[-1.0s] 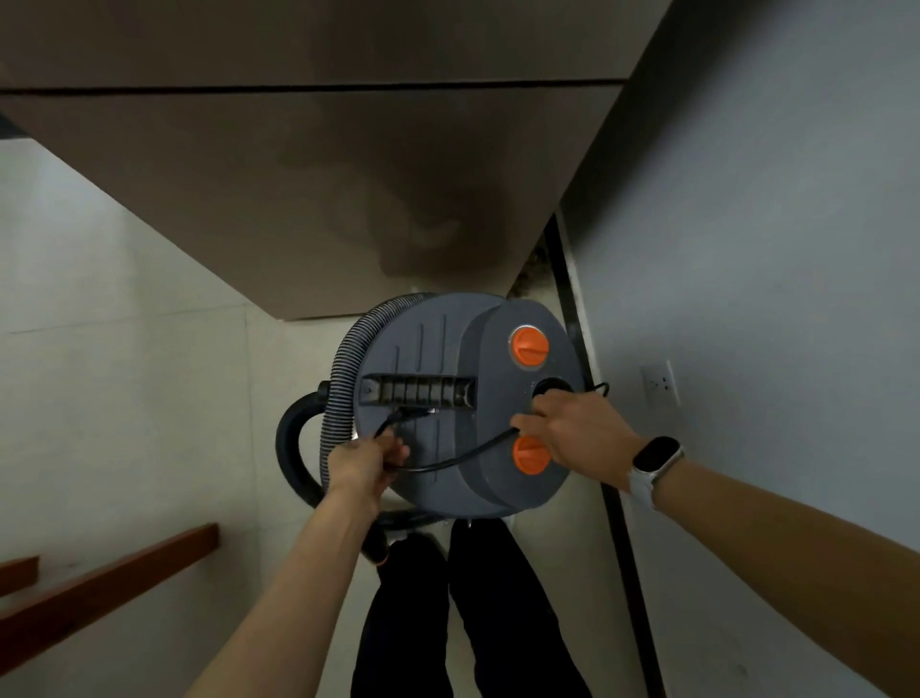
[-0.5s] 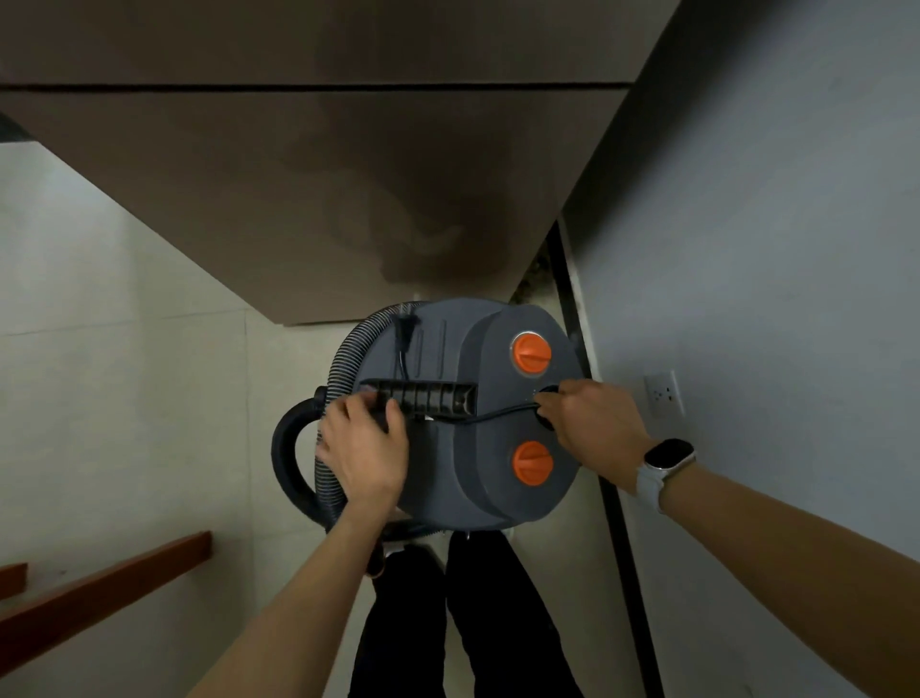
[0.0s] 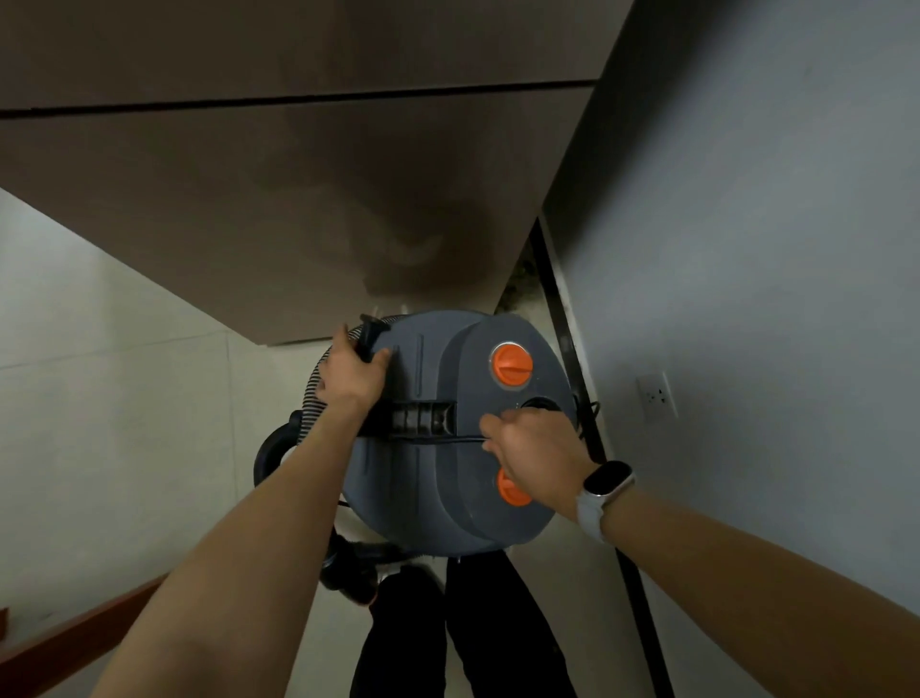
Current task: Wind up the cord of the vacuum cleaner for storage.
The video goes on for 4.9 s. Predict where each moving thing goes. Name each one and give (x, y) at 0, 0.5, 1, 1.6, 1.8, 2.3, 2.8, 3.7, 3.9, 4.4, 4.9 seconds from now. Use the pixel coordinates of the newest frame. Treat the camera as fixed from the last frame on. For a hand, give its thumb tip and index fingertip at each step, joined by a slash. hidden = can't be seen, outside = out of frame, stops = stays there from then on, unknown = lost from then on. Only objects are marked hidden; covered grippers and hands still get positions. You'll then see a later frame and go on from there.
grey canister vacuum cleaner: (448, 429) (448, 429) (445, 431) (438, 430) (415, 434) (254, 490) (159, 556) (128, 465) (109, 462) (33, 446) outside
black power cord: (457, 440) (469, 431) (476, 449) (461, 450) (433, 459) (271, 507) (160, 539) (67, 406) (49, 400) outside outside
left hand: (388, 347)/(348, 327) (365, 341)/(356, 348) (400, 437)/(383, 398) (427, 427)/(393, 408) (396, 439)/(363, 414) (216, 516)/(191, 526) (123, 614)/(95, 619) (107, 479)/(91, 497) (91, 474)/(69, 495) outside outside
right hand: (512, 474)/(513, 455) (517, 436)/(523, 423) (516, 459)/(543, 426) (479, 432)/(561, 430) (451, 440)/(537, 427) (265, 467)/(337, 393) (119, 509)/(124, 420) (85, 421)/(57, 351) (67, 418)/(38, 346) outside outside

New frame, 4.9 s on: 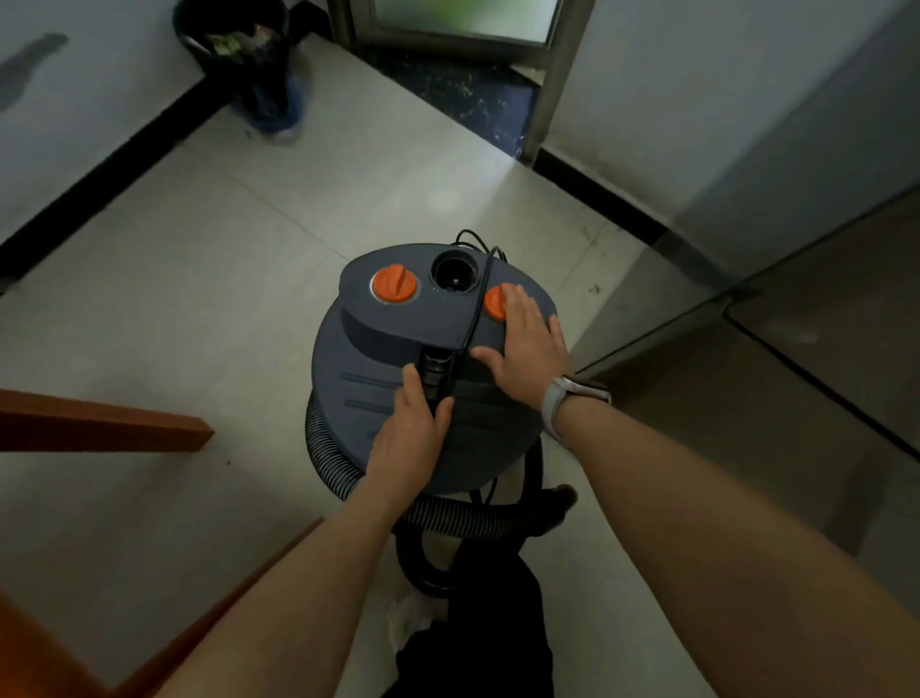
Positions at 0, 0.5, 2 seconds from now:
grey canister vacuum cleaner: (436, 371) (450, 237) (625, 66)
black power cord: (474, 319) (501, 202) (684, 41)
left hand: (448, 396)/(409, 360) (452, 264)/(430, 234) (640, 67)/(623, 60)
right hand: (473, 342)/(509, 278) (484, 229)/(517, 171) (677, 72)/(719, 31)

